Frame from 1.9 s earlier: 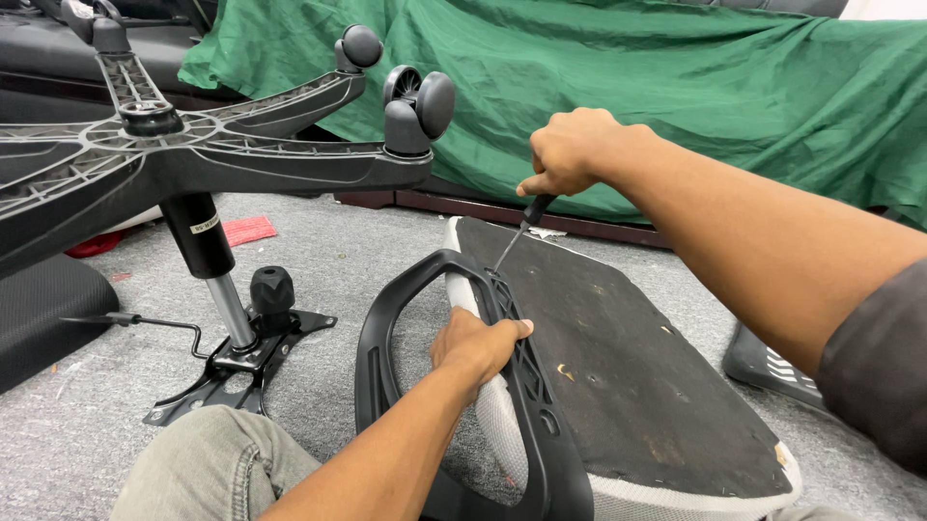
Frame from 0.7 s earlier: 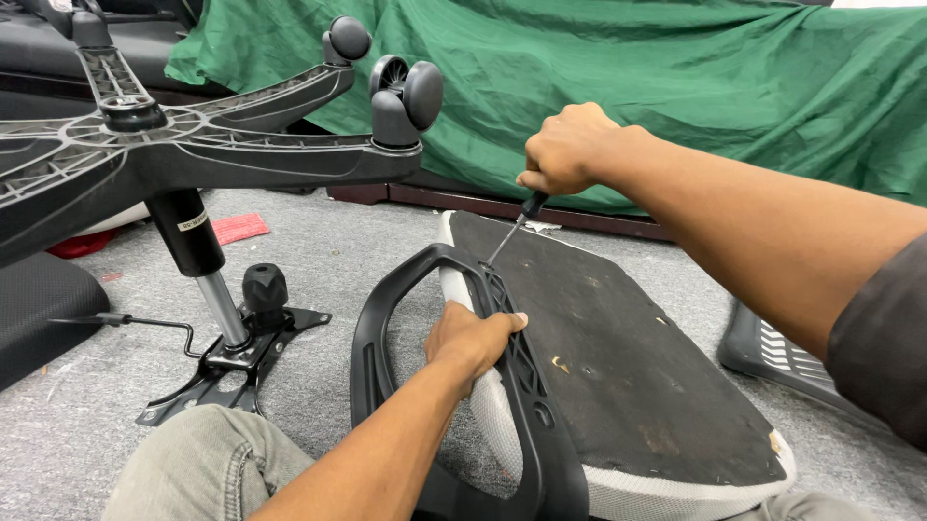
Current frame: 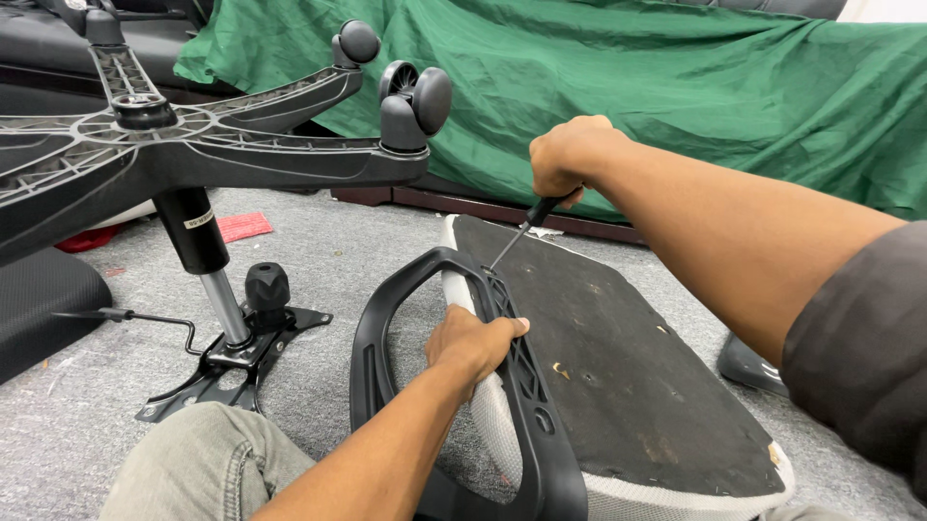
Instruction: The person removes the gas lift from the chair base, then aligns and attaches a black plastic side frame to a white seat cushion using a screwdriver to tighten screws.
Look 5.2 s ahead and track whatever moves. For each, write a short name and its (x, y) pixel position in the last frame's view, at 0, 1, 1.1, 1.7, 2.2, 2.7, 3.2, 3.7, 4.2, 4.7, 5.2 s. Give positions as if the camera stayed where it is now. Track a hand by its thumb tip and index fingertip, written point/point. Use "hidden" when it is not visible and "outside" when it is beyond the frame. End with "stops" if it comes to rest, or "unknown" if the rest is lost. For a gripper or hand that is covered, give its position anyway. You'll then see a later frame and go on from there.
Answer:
black-handled flathead screwdriver: (529, 224) (524, 224) (524, 224) (521, 222) (529, 227) (544, 234) (558, 280) (555, 318) (578, 342) (657, 356) (840, 423)
white seat cushion with black underside: (617, 365) (615, 362) (615, 361) (616, 363) (614, 365) (612, 362) (609, 369) (596, 372) (588, 369) (610, 363) (610, 363)
left hand: (523, 328)/(469, 330) (523, 326)/(475, 334) (523, 326)/(475, 335) (522, 329)/(470, 332) (522, 329)/(467, 332) (522, 326)/(468, 331) (523, 330)/(466, 324) (522, 329)/(479, 324) (516, 330)/(453, 312) (606, 322)/(569, 279) (763, 377)/(717, 335)
right hand: (566, 196)/(570, 195) (540, 187)/(558, 181) (541, 187)/(557, 180) (526, 187)/(565, 188) (564, 195)/(575, 209) (561, 212)/(595, 230) (574, 257)/(598, 300) (569, 347)/(585, 348) (595, 373)/(601, 370) (678, 384)/(684, 383) (823, 446)/(848, 475)

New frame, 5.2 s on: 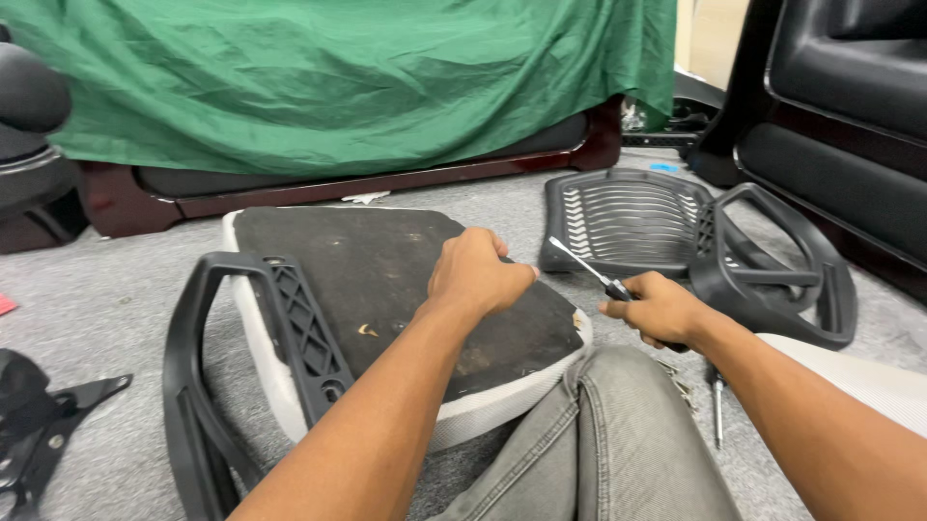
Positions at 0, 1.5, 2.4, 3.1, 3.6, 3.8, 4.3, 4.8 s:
black-handled flathead screwdriver: (608, 285) (649, 363) (660, 319) (541, 263) (421, 289) (385, 310) (355, 330) (348, 337)
black plastic armrest frame: (310, 352) (310, 352) (310, 352) (310, 352) (306, 367) (312, 366) (307, 371) (308, 372)
white seat cushion with black underside: (398, 307) (398, 307) (398, 307) (398, 307) (389, 324) (395, 321) (386, 322) (386, 324)
small metal screw: hidden hidden hidden (523, 295) (393, 334) (362, 360) (339, 392) (338, 401)
left hand: (532, 274)/(496, 251) (517, 350)/(510, 328) (528, 317)/(503, 303) (345, 316)/(326, 287) (299, 363)/(218, 324) (312, 364)/(283, 375) (310, 371)/(331, 371) (310, 372)/(332, 374)
right hand: (602, 309)/(623, 322) (654, 398)/(660, 378) (649, 348)/(649, 351) (529, 298)/(529, 301) (407, 326)/(403, 332) (369, 351)/(368, 356) (343, 375)/(343, 381) (339, 391)/(340, 391)

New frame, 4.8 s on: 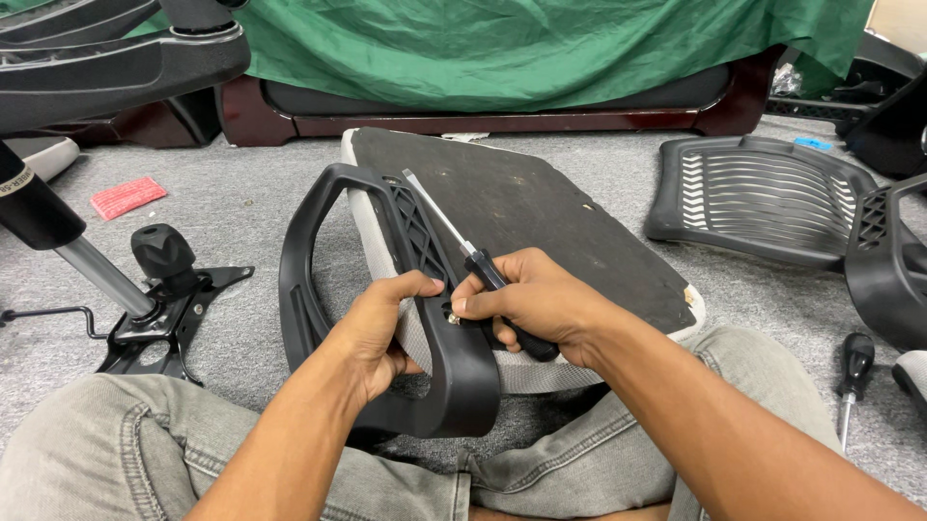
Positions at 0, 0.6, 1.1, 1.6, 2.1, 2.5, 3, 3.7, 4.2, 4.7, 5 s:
black-handled flathead screwdriver: (475, 256) (473, 255) (461, 250) (479, 242) (492, 232) (495, 236) (509, 245) (553, 226) (587, 225) (597, 217) (591, 223)
black plastic armrest frame: (436, 282) (434, 282) (435, 282) (437, 279) (460, 267) (465, 268) (463, 275) (455, 286) (455, 286) (450, 294) (449, 296)
white seat cushion with black underside: (517, 249) (516, 248) (516, 248) (521, 246) (535, 245) (534, 240) (527, 249) (524, 258) (528, 261) (531, 268) (531, 269)
small metal screw: (453, 317) (450, 312) (450, 315) (454, 310) (481, 300) (487, 305) (489, 309) (489, 309) (492, 305) (493, 314) (497, 321)
left hand: (435, 284)/(447, 293) (435, 285)/(445, 294) (437, 285)/(447, 293) (433, 279)/(419, 296) (465, 268)/(466, 292) (474, 276)/(483, 303) (475, 287)/(475, 306) (478, 301)/(474, 310) stops
right hand: (460, 306)/(460, 307) (453, 309)/(464, 309) (452, 312)/(469, 306) (464, 298)/(470, 294) (483, 296)/(498, 278) (488, 302)/(506, 286) (529, 296)/(505, 285) (621, 216)/(628, 193) (655, 166)/(652, 134) (661, 147)/(671, 93) (643, 162)/(677, 89)

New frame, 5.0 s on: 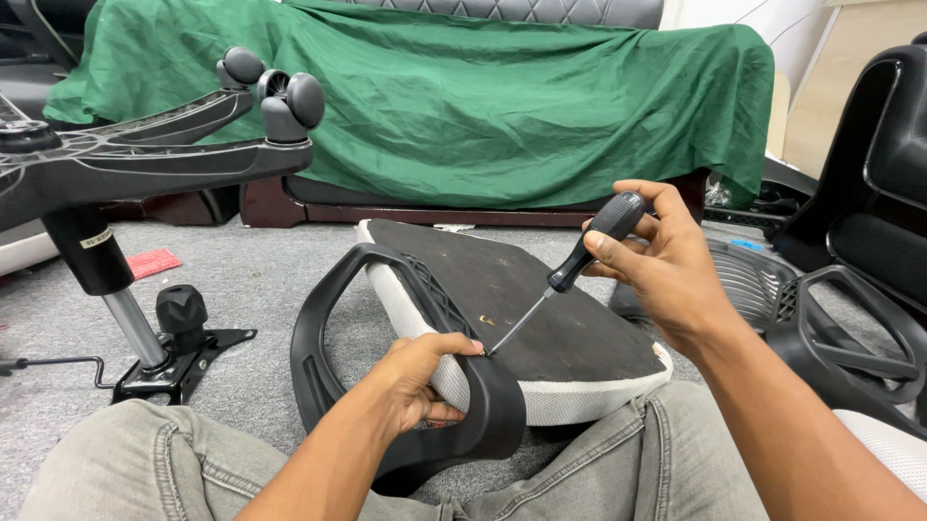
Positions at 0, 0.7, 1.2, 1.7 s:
right hand: (593, 236)/(615, 189) (581, 228)/(615, 201) (573, 219)/(607, 193) (575, 221)/(608, 202)

